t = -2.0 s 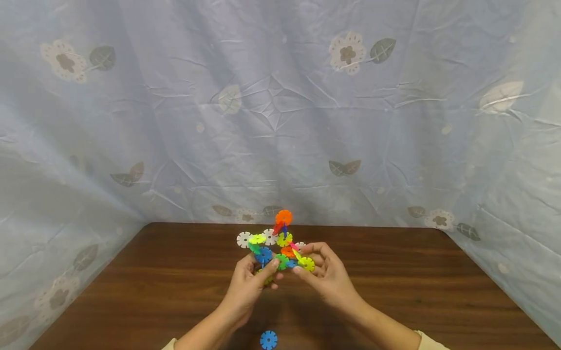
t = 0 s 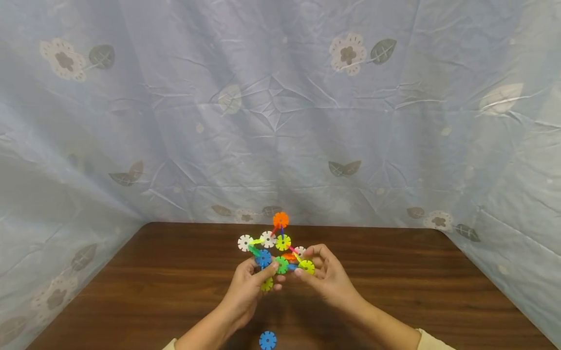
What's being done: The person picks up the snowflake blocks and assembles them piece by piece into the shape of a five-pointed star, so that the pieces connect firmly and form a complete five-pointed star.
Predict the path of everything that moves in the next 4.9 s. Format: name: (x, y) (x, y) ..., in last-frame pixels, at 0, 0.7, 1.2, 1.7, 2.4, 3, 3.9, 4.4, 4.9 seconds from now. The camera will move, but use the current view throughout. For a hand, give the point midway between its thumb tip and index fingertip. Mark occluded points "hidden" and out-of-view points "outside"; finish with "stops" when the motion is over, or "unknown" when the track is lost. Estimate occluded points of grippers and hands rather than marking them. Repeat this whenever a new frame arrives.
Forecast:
right hand: (299, 263) (297, 263) (295, 266) (294, 264) (292, 255) (292, 249) (294, 254) stops

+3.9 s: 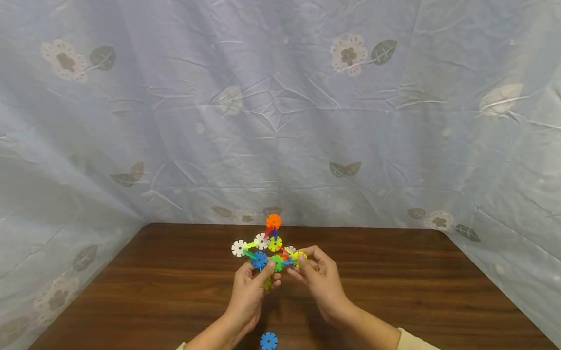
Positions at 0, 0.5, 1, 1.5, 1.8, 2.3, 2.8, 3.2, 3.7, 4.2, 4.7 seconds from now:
right hand: (295, 255) (295, 258) (294, 258) (297, 254) (297, 262) (291, 275) (289, 275) (286, 273) (283, 275) (289, 272) (302, 301)

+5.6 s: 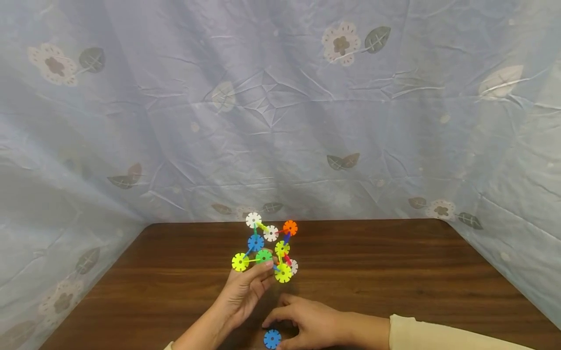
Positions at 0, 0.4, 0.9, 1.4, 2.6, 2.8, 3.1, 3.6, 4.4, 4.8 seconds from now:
multicolored snowflake block star assembly: (267, 248) (268, 249) (271, 251) (275, 251) (279, 253) (279, 253) (279, 252) (277, 253) (279, 254) (280, 256)
blue snowflake block: (273, 339) (280, 339) (308, 253) (294, 250) (292, 255) (292, 255) (293, 253) (294, 251) (295, 256) (297, 259)
left hand: (270, 257) (270, 258) (274, 256) (278, 256) (285, 259) (285, 259) (285, 258) (288, 262) (288, 266) (290, 269)
right hand: (270, 338) (275, 338) (303, 257) (290, 252) (289, 257) (289, 258) (288, 257) (290, 253) (292, 259) (293, 261)

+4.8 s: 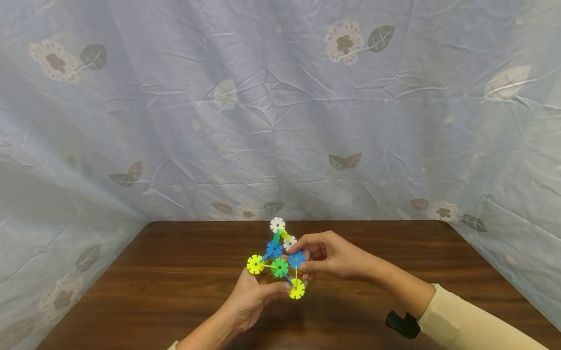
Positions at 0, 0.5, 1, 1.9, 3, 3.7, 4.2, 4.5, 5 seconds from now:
multicolored snowflake block star assembly: (280, 257) (283, 258) (283, 259) (286, 257) (288, 245) (289, 245) (290, 240) stops
blue snowflake block: (297, 260) (299, 262) (298, 264) (303, 264) (299, 247) (299, 247) (298, 244) stops
left hand: (290, 269) (292, 271) (292, 274) (294, 272) (278, 253) (280, 253) stops
right hand: (293, 262) (296, 264) (295, 267) (300, 266) (295, 249) (294, 249) (293, 246) stops

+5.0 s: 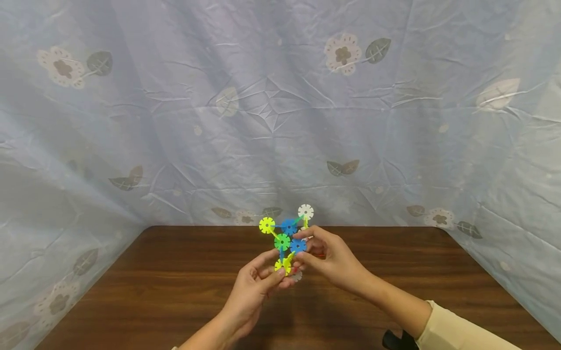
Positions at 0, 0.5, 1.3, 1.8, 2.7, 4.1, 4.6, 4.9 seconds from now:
blue snowflake block: (298, 246) (299, 249) (299, 254) (291, 237) (293, 234) (287, 249) (287, 255) (286, 258)
right hand: (293, 248) (294, 250) (293, 253) (309, 242) (293, 254) (299, 257) (301, 258) (306, 255)

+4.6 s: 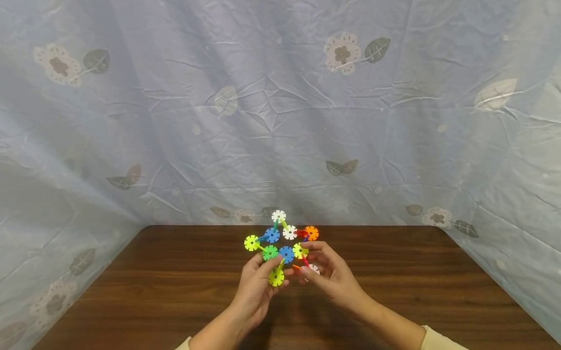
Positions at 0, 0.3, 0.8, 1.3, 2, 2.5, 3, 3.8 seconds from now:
blue snowflake block: (286, 255) (286, 258) (286, 261) (289, 265) (289, 269) (289, 272) (288, 272) (289, 268)
left hand: (280, 253) (280, 256) (283, 260) (284, 265) (284, 267) (286, 271) (285, 272) (281, 260)

